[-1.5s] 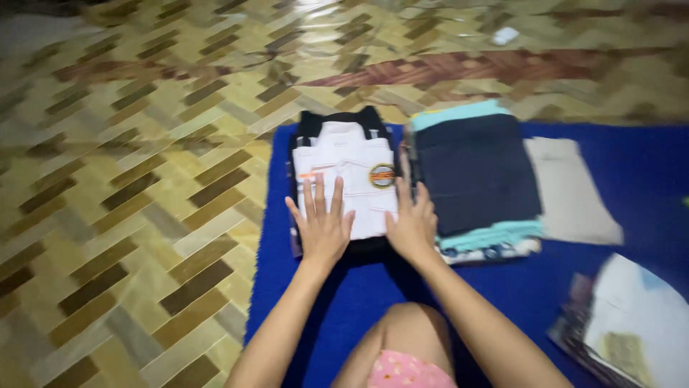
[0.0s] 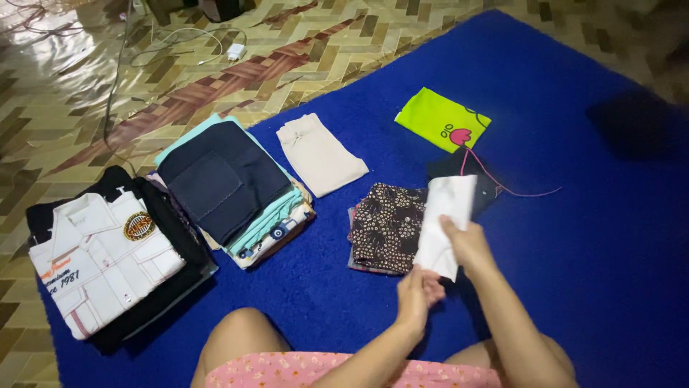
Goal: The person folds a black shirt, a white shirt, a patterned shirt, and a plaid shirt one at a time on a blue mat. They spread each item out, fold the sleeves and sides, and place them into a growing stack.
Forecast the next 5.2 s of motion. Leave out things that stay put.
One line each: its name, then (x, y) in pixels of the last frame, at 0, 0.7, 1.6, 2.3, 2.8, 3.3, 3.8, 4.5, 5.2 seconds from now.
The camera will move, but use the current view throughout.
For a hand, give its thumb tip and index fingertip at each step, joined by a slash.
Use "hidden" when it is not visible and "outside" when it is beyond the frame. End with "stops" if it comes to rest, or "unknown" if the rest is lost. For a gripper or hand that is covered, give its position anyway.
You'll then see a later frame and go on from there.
white shirt with blue collar: (446, 224) (389, 238) (110, 260) (85, 264) (84, 262) (100, 267) stops
dark brown patterned shirt: (388, 227) (388, 227) (388, 227) (388, 227) (388, 227) (388, 227) (401, 234) (438, 205) (430, 225)
left hand: (419, 267)/(437, 273) (317, 239)/(338, 216) outside/(15, 247) (18, 318)/outside (80, 289)/(36, 270) (196, 219)/(149, 190) (376, 224)/(352, 193) (446, 214)/(416, 180) (415, 156)/(418, 167)
right hand: (443, 219)/(443, 225) (508, 275)/(445, 265) (104, 276)/(105, 229) (96, 269)/(100, 227) (101, 297)/(107, 252) (210, 224)/(219, 184) (416, 216)/(437, 191) (460, 209)/(450, 208) (498, 197)/(496, 176)

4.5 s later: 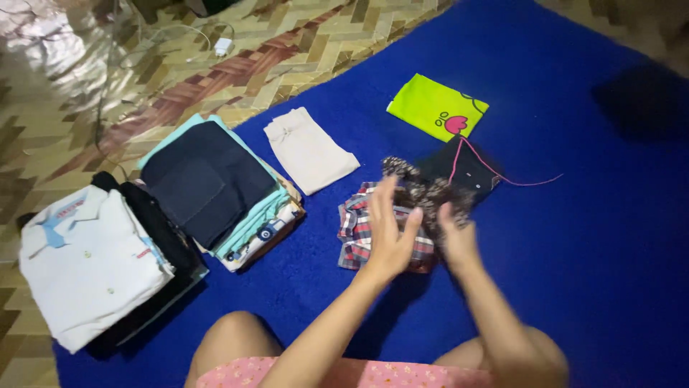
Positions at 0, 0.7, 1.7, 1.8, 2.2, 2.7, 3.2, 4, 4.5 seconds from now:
dark brown patterned shirt: (428, 199) (416, 224) (374, 273) (377, 281) (307, 274) (88, 265) (89, 268) (71, 258) (31, 280)
left hand: (420, 213)/(390, 178) (382, 157)/(388, 167) (277, 303)/(333, 289) (292, 287)/(326, 278) (215, 278)/(250, 269) outside outside outside outside
right hand: (441, 206)/(433, 204) (466, 197)/(466, 174) (421, 315)/(416, 304) (409, 328)/(400, 302) (386, 316)/(323, 324) (89, 272)/(84, 203) (104, 240)/(114, 211) (73, 214)/(89, 203) (93, 275)/(107, 244)

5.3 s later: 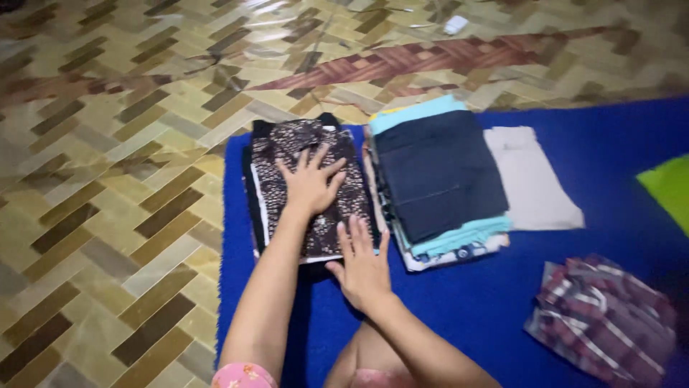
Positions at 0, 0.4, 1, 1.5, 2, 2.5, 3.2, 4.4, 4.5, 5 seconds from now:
red plaid shirt: (603, 321) (603, 321) (576, 305) (622, 300) outside outside outside (596, 310) (582, 304) (595, 333)
left hand: (347, 178)/(346, 162) (441, 194)/(435, 161) (592, 331)/(550, 296) outside unknown
right hand: (328, 263)/(343, 224) (432, 263)/(449, 222) (646, 368)/outside outside outside outside outside outside outside outside

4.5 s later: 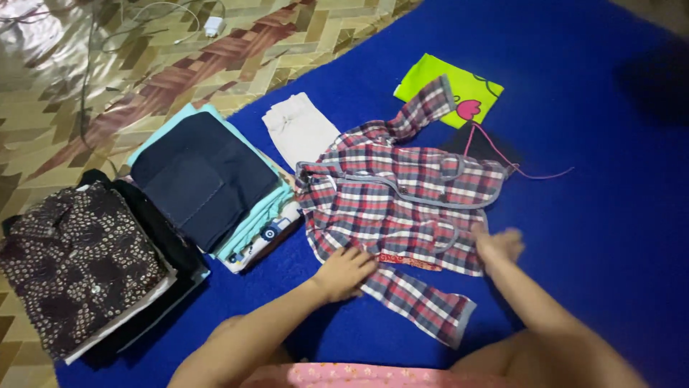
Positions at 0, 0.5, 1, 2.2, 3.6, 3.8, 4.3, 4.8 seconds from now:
red plaid shirt: (396, 207) (406, 225) (410, 235) (407, 225) (397, 215) (397, 219) (401, 228) (398, 233)
left hand: (360, 291)/(378, 264) (375, 314)/(374, 312) (351, 242)/(333, 223) (316, 225)/(317, 217) (369, 192)/(351, 170) (359, 196)/(337, 177) (393, 276)/(374, 240) (378, 348)/(393, 299)
right hand: (470, 226)/(507, 230) (510, 225)/(529, 230) (481, 232)/(504, 217) (490, 197)/(502, 198) (431, 169)/(425, 147) (454, 163)/(462, 143) (416, 270)/(412, 243) (478, 274)/(480, 238)

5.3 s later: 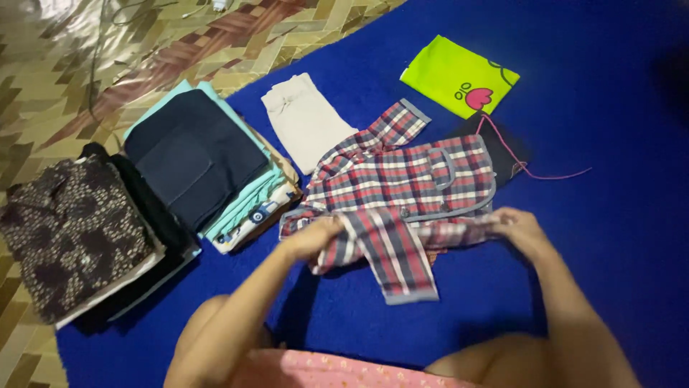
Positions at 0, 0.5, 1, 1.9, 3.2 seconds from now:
red plaid shirt: (393, 205) (393, 196) (393, 215) stops
left hand: (345, 221)/(354, 229) (328, 217)/(322, 220) (337, 247)/(331, 238) (355, 252)/(325, 220) (374, 279)/(385, 246)
right hand: (487, 228)/(488, 221) (490, 195)/(497, 201) (461, 221)/(469, 202) (442, 186)/(439, 182) (436, 245)/(439, 217)

